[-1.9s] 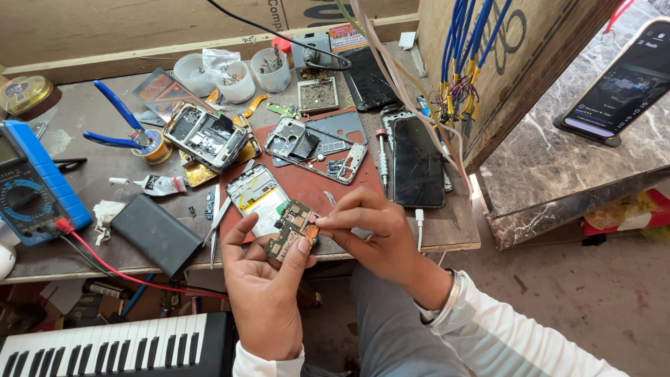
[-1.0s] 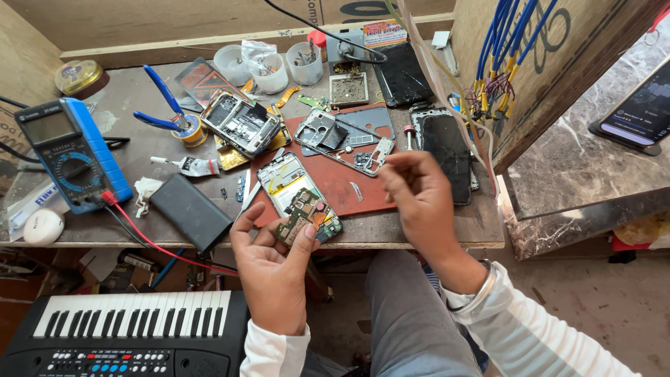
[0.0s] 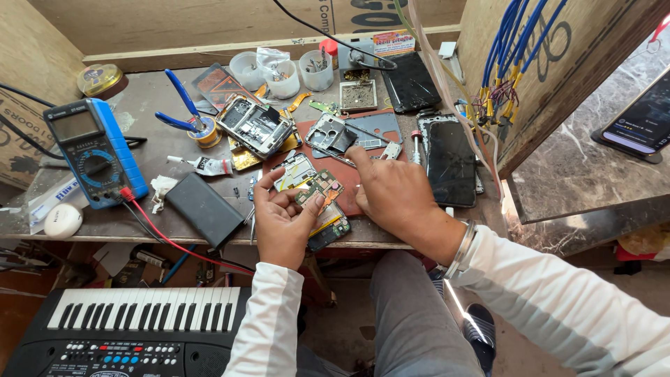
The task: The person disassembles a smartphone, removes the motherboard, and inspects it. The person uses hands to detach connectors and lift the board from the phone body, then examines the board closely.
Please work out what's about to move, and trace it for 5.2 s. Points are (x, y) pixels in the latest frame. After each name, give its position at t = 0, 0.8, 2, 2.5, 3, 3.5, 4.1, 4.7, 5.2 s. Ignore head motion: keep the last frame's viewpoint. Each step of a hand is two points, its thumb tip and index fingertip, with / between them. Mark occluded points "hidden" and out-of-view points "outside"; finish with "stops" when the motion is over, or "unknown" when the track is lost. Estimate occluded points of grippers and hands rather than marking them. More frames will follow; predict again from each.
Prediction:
right hand: (362, 184)/(357, 154) (360, 184)/(366, 166) (349, 196)/(359, 187) (351, 195)/(362, 191) (351, 196)/(365, 194) (350, 196)/(364, 196) (348, 197)/(366, 199) (351, 192)/(368, 193) (351, 192)/(369, 193)

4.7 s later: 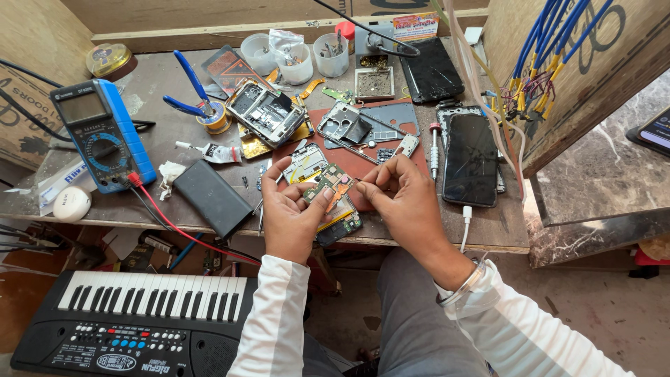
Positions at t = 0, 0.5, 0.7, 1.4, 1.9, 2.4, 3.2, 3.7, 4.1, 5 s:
right hand: (362, 185)/(379, 187) (362, 185)/(380, 187) (361, 187)/(379, 190) (362, 186)/(381, 190) (361, 187)/(382, 190) (358, 187)/(378, 190) (350, 197)/(373, 197) (358, 189)/(367, 182) stops

